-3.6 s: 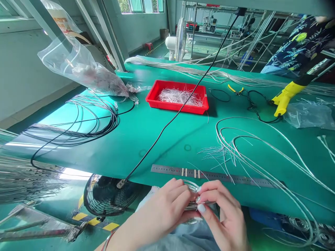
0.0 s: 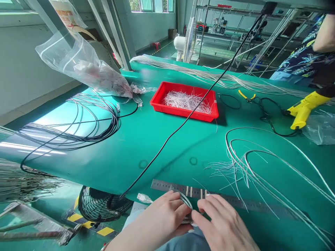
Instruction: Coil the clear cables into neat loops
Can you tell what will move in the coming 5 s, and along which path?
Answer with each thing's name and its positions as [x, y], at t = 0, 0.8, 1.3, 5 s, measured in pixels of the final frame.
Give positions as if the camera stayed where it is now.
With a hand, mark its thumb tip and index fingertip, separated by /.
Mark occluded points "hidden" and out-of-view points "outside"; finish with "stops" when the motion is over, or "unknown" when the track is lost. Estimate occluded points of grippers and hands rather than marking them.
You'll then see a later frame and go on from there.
clear coiled cable: [185, 208] [185, 196] [189, 214] [189, 239]
left hand: [195, 229]/[186, 222] [197, 212]/[190, 212] [197, 247]/[194, 221] outside/[200, 209]
right hand: [202, 215]/[195, 218] [199, 217]/[199, 212] [201, 219]/[201, 231] [197, 216]/[190, 204]

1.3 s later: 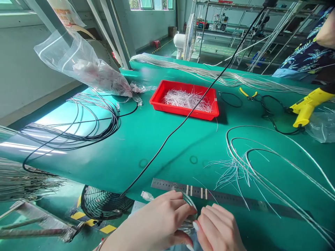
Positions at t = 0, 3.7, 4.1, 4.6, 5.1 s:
clear coiled cable: [188, 213] [189, 239] [161, 201] [175, 200] [184, 208]
left hand: [197, 246]/[194, 220] outside/[200, 208] [160, 179]/[166, 181] [171, 187]/[169, 183] [172, 189]/[179, 179]
right hand: [201, 218]/[201, 230] [197, 215]/[190, 203] [191, 204]/[184, 202] [204, 204]/[203, 177] [193, 212]/[183, 198]

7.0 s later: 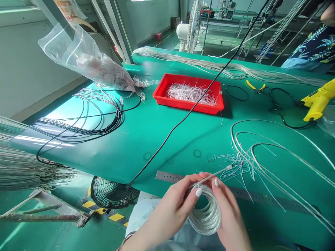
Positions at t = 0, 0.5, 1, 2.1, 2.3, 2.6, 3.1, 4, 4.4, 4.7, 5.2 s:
clear coiled cable: [205, 211] [207, 204] [210, 203] [208, 193] [209, 197] [201, 194] [189, 195] [184, 195] [184, 193] [184, 191] [184, 196]
left hand: [200, 189]/[207, 179] [220, 235]/[210, 180] [221, 237]/[209, 181] [210, 202]/[207, 168] [214, 216]/[205, 168] [212, 196]/[198, 159] [185, 188]/[195, 171] [177, 175]/[200, 171] [178, 176]/[200, 173] [176, 181]/[193, 166] [179, 189]/[191, 178]
right hand: [214, 181]/[204, 176] [217, 176]/[212, 176] [227, 173]/[220, 174] [224, 167]/[214, 168] [215, 162]/[209, 166] [215, 159]/[200, 155] [181, 218]/[188, 171] [197, 227]/[191, 180] [185, 218]/[179, 180] [180, 207]/[182, 174] [176, 217]/[183, 182]

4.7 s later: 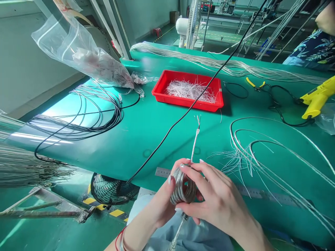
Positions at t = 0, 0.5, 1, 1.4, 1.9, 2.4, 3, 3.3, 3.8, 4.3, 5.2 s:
clear coiled cable: [183, 187] [183, 191] [184, 188] [171, 179] [165, 183] [167, 187] [176, 192] [179, 194] [179, 183] [146, 157] [155, 163]
left hand: [175, 177]/[191, 163] [177, 185]/[189, 175] [186, 193]/[190, 173] [161, 184]/[169, 162] [147, 180]/[162, 159] [156, 194]/[170, 169] [183, 202]/[186, 163] [174, 199]/[194, 161] [181, 169]/[180, 176] [152, 156]/[155, 153] [154, 162]/[159, 157]
right hand: [178, 202]/[181, 171] [175, 212]/[181, 178] [173, 225]/[186, 167] [182, 200]/[194, 190] [183, 217]/[200, 211] [189, 232]/[199, 197] [165, 247]/[177, 179] [197, 175]/[192, 162] [193, 168]/[191, 162] [199, 176]/[196, 173] [183, 207]/[174, 205]

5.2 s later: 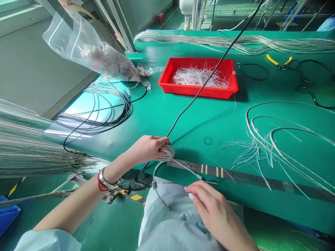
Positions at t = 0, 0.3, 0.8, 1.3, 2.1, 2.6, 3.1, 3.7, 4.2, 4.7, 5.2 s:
clear coiled cable: [164, 153] [165, 153] [165, 151] [182, 148] [180, 193] [183, 153] [164, 157] [161, 156] [162, 155] [162, 156] [168, 158]
left hand: [164, 151]/[168, 147] [164, 150]/[168, 146] [165, 150]/[169, 147] [189, 137]/[186, 144] [192, 186]/[181, 178] [181, 179]/[184, 175] [180, 201]/[180, 209] unknown
right hand: [194, 194]/[185, 192] [203, 185]/[191, 170] [205, 171]/[196, 164] [208, 158]/[202, 150] [191, 175]/[180, 171] [186, 151]/[186, 143] [169, 158]/[168, 153] [171, 158]/[167, 156] [173, 157]/[168, 156] [174, 158]/[168, 157] [171, 166]/[170, 151]

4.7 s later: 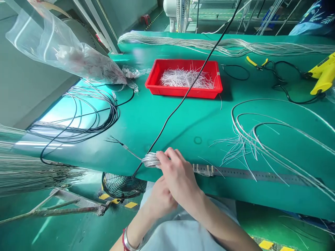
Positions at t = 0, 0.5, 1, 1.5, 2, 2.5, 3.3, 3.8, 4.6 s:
clear coiled cable: [152, 160] [158, 162] [158, 164] [159, 164] [158, 164] [158, 162] [165, 163] [164, 166] [164, 166]
right hand: [165, 162]/[158, 161] [162, 171]/[160, 155] [174, 168]/[172, 169] [173, 165]/[171, 166] [172, 166]/[170, 165] [166, 165]/[160, 156] [222, 174]/[223, 171] [223, 174]/[225, 176] [224, 180]/[231, 182]

